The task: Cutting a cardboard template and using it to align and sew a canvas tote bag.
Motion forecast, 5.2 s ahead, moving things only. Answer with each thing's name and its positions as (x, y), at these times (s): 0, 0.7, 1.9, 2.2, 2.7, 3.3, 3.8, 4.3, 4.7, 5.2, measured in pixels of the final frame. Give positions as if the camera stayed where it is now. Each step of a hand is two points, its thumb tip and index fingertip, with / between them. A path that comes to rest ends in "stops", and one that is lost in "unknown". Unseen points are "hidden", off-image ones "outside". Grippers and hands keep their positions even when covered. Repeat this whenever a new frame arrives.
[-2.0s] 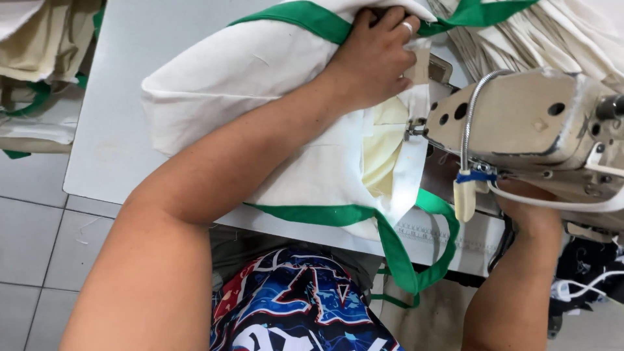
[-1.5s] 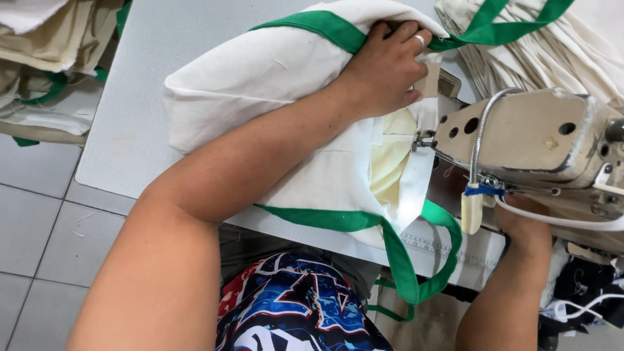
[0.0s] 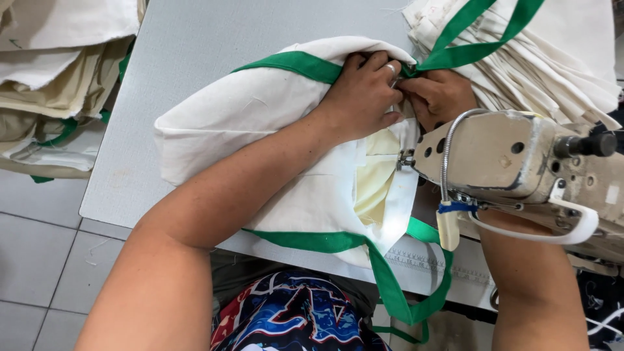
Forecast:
white canvas tote bag with green handles: (297, 151) (296, 151) (310, 189) (299, 226) (302, 212) (306, 219) (296, 201) (304, 204) (299, 198) (309, 206)
left hand: (401, 116)/(393, 101) (395, 129)/(400, 119) (325, 267)/(313, 270) (378, 317)/(373, 302) (365, 268)/(379, 241) (217, 161)/(165, 89) (361, 249)/(386, 186) (365, 271)/(363, 260) (322, 302)/(330, 310) (347, 282)/(347, 285)
right hand: (408, 91)/(400, 87) (425, 130)/(433, 132) (353, 279)/(364, 256) (344, 320)/(342, 301) (352, 328)/(350, 317) (349, 337)/(351, 328) (359, 275)/(373, 257) (395, 277)/(395, 271) (359, 314)/(363, 318) unknown

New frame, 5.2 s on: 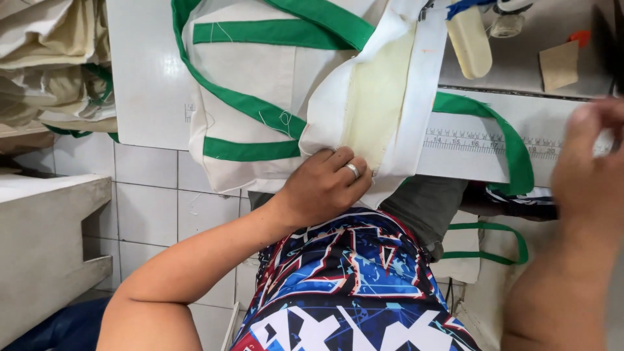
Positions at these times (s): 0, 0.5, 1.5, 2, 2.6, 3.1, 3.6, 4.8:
white canvas tote bag with green handles: (312, 98) (313, 100) (307, 100) (268, 142) (312, 94) (319, 112) (319, 113) (317, 105)
large black tailor scissors: (606, 54) (550, 100) (477, 158) hidden hidden (601, 113) stops
left hand: (362, 169)/(364, 173) (354, 172)/(357, 179) (385, 208)/(392, 209) (203, 205)/(192, 176) (372, 185)/(372, 185) (374, 198)/(361, 202) (392, 211)/(380, 213) (403, 212)/(389, 216)

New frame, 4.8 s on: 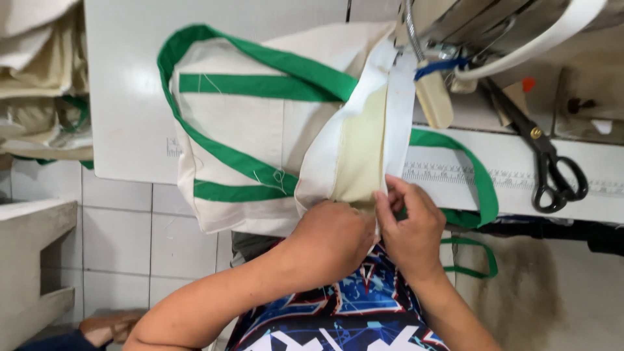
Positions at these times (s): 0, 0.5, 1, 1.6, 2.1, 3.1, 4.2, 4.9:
white canvas tote bag with green handles: (293, 132) (286, 150) (284, 146) (282, 139) (284, 131) (292, 123) (294, 122) (291, 114)
left hand: (374, 232)/(362, 236) (365, 180)/(378, 154) (367, 183)/(378, 157) (382, 163)/(386, 118) (384, 162)/(385, 119) (388, 151)/(393, 105) (401, 144)/(406, 96) (397, 148)/(400, 99)
right hand: (378, 192)/(387, 178) (374, 205)/(372, 184) (370, 208)/(368, 181) (375, 207)/(370, 188) (400, 115)/(394, 91) (476, 183)/(488, 146) unknown

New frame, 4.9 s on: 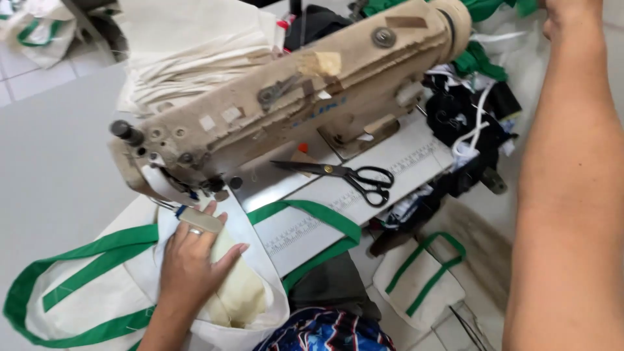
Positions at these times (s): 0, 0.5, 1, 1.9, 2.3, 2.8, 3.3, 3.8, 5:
white canvas tote bag with green handles: (146, 283) (150, 295) (148, 307) stops
large black tailor scissors: (336, 173) (336, 173) (336, 173) (336, 173) (339, 174) (373, 165) (400, 252) (397, 233) (356, 216)
green fabric zipper panel: (507, 8) (510, 33) (463, 161) (308, 247) (280, 265) (277, 265) (292, 265) (287, 256) (289, 261)
green fabric zipper panel: hidden hidden hidden hidden (299, 235) (310, 243) (300, 236) (295, 237) (305, 228)
left hand: (244, 247)/(224, 216) (238, 260)/(223, 230) (365, 317)/(355, 238) (289, 241)/(296, 242) (255, 246)/(257, 242) (253, 241)/(257, 239) (278, 249)/(278, 252) (276, 254)/(279, 255) (273, 255)/(278, 264)
right hand: (525, 10)/(532, 19) (562, 3)/(575, 6) (502, 152)/(493, 139) (314, 217)/(299, 204) (293, 174)/(295, 157) (305, 155)/(306, 148) (324, 310)/(317, 299) (320, 248)/(317, 234) (316, 239)/(309, 206)

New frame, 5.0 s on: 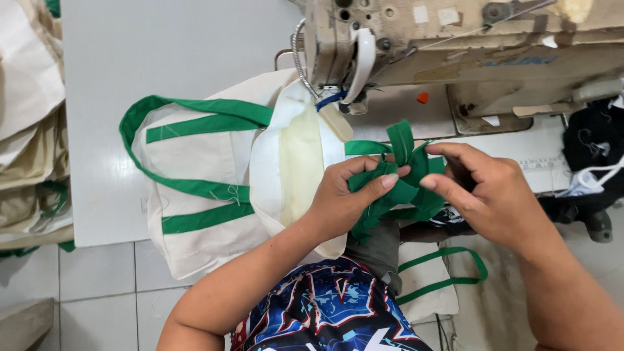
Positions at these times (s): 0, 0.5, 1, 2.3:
large black tailor scissors: (463, 183) (570, 202) hidden (421, 140)
green fabric zipper panel: (378, 195) (420, 214) (217, 158) (185, 185)
green fabric zipper panel: (417, 171) (494, 185) hidden hidden
left hand: (394, 178)/(390, 189) (447, 203)/(453, 201) (157, 119)/(158, 119) (255, 187)/(255, 185)
right hand: (428, 185)/(431, 151) (499, 202)/(500, 210) (503, 164)/(505, 166) (418, 148)/(415, 131)

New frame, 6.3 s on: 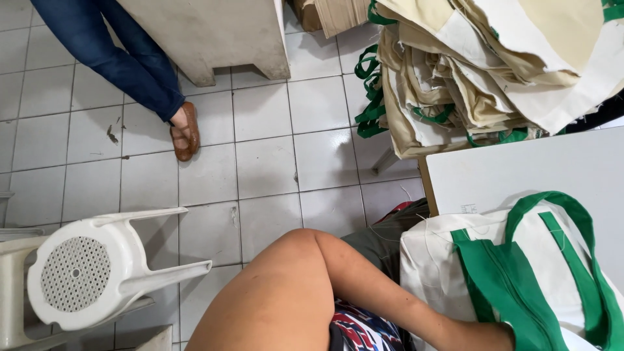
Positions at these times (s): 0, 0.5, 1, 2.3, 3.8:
green fabric zipper panel: (512, 292) (517, 297) (524, 302) (599, 316) (601, 319)

